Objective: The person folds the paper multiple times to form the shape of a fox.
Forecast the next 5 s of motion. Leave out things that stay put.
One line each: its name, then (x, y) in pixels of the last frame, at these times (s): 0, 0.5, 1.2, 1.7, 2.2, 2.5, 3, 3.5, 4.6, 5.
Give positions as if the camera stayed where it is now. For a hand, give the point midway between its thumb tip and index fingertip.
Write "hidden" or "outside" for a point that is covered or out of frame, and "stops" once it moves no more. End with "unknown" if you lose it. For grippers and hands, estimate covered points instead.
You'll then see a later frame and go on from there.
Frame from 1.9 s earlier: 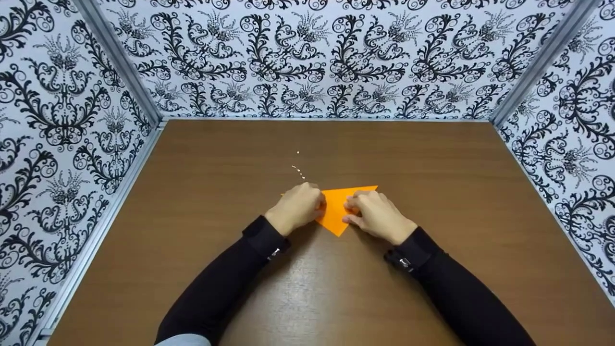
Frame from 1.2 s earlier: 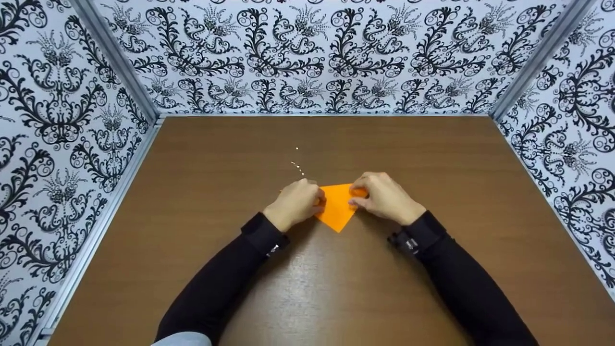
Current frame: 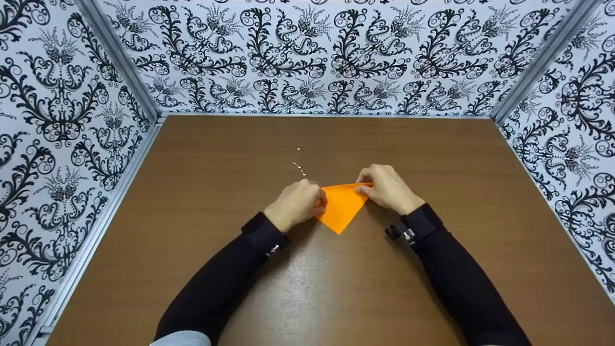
orange origami paper: (339, 203) (338, 199) (334, 179) (335, 181) (338, 187) (339, 190) (341, 185) (340, 181) (341, 184) (339, 190)
left hand: (325, 211) (325, 191) (327, 168) (332, 172) (339, 177) (340, 179) (337, 176) (332, 173) (335, 176) (340, 179)
right hand: (358, 190) (359, 184) (357, 171) (349, 173) (346, 177) (348, 179) (362, 176) (385, 173) (356, 173) (347, 180)

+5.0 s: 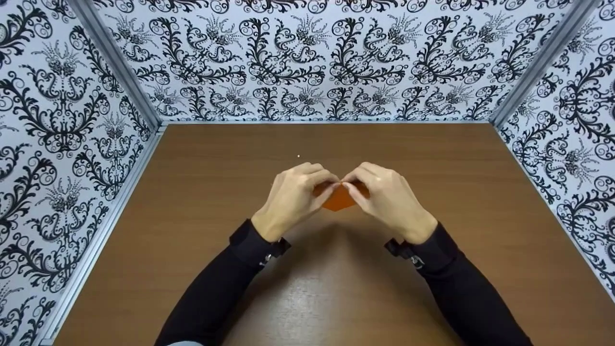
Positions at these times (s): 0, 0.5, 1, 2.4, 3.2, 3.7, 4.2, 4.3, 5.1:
orange origami paper: (339, 197) (341, 193) (341, 185) (351, 184) (343, 207) (343, 215) stops
left hand: (340, 186) (334, 183) (315, 174) (311, 168) (326, 192) (327, 207) stops
right hand: (347, 187) (354, 186) (363, 180) (369, 174) (350, 190) (348, 200) (348, 202) (348, 202) (352, 213)

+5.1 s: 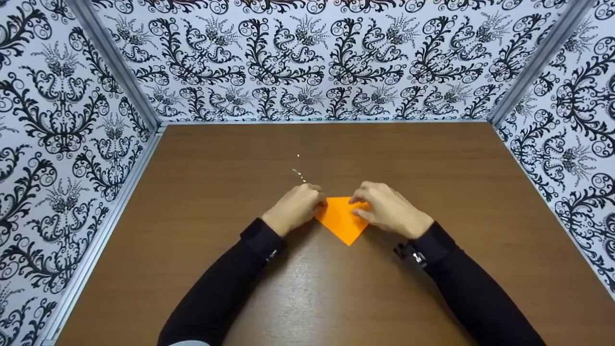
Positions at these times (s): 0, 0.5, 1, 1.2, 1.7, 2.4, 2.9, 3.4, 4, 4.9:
right hand: (352, 211) (350, 240) (351, 239) (352, 238) (351, 236) (351, 226) (349, 219) (349, 217) (348, 206) (346, 203)

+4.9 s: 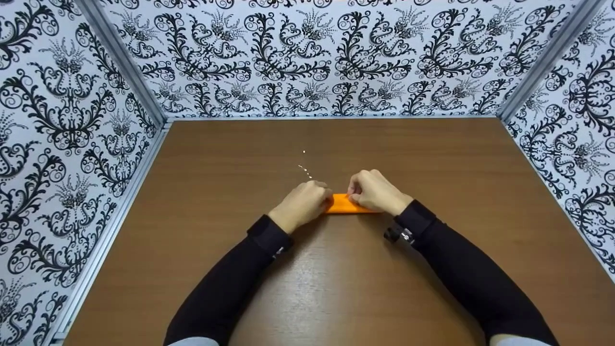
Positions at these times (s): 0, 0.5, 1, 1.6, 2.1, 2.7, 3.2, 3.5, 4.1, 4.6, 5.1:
left hand: (330, 206) (331, 205) (331, 205) (331, 205) (331, 206) (331, 206) (335, 204) (336, 204) (343, 202) (347, 208) (345, 211)

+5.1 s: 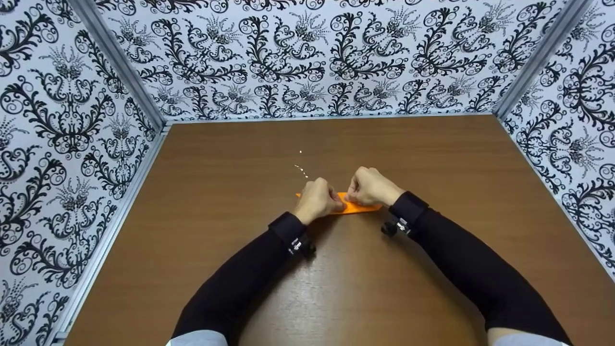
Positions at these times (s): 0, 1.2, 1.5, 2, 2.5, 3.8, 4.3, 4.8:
left hand: (341, 210) (336, 217) (330, 217) (322, 218) (335, 209) (340, 215) (342, 210) (343, 210)
right hand: (352, 202) (352, 202) (351, 202) (352, 202) (352, 202) (353, 213) (362, 216) (375, 217)

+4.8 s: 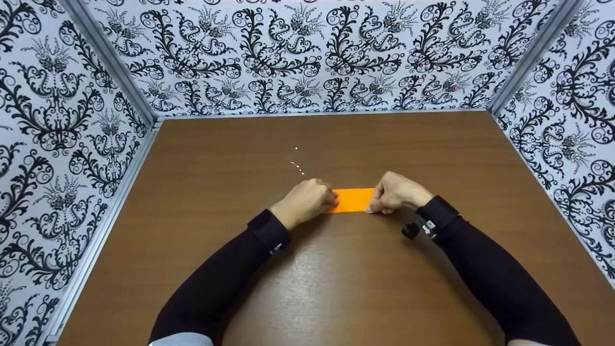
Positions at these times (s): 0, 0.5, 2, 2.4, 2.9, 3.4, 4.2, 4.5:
orange origami paper: (350, 200) (351, 200) (346, 201) (344, 200) (343, 197) (340, 169) (341, 144) (339, 145)
left hand: (339, 207) (340, 206) (339, 207) (336, 204) (341, 193) (332, 168) (330, 149) (332, 150)
right hand: (371, 214) (379, 213) (355, 199) (352, 203) (350, 200) (364, 139) (337, 157) (338, 159)

